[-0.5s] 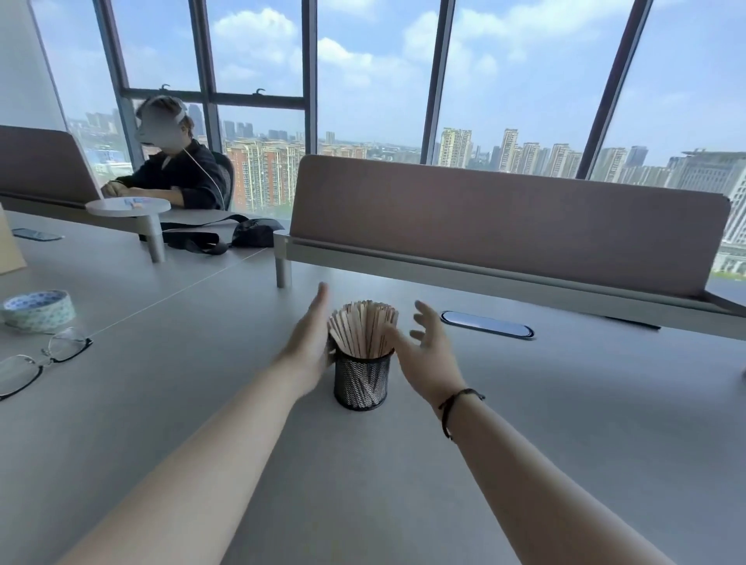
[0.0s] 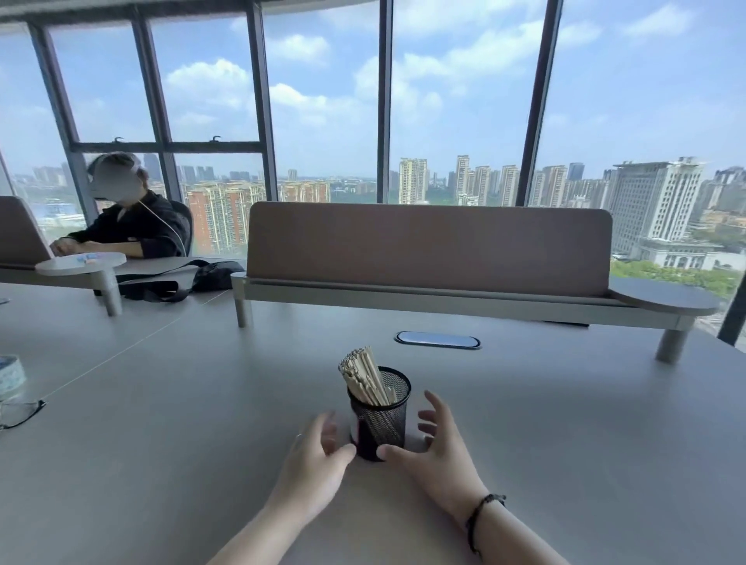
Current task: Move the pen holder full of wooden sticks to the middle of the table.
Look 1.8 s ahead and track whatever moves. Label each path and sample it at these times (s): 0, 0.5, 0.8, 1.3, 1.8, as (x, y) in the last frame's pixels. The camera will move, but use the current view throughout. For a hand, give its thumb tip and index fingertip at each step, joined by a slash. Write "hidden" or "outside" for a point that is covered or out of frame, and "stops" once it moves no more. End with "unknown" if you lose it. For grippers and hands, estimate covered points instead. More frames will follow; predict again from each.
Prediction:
black mesh pen holder with wooden sticks: (378, 414) (409, 421) (402, 421) (396, 369) (390, 331)
left hand: (351, 445)/(338, 409) (423, 462)/(407, 416) (420, 455)/(384, 414) (406, 390)/(383, 372) (387, 346)/(381, 332)
right hand: (377, 456)/(420, 390) (382, 448)/(404, 416) (398, 451)/(422, 411) (394, 388)/(401, 361) (392, 346)/(393, 328)

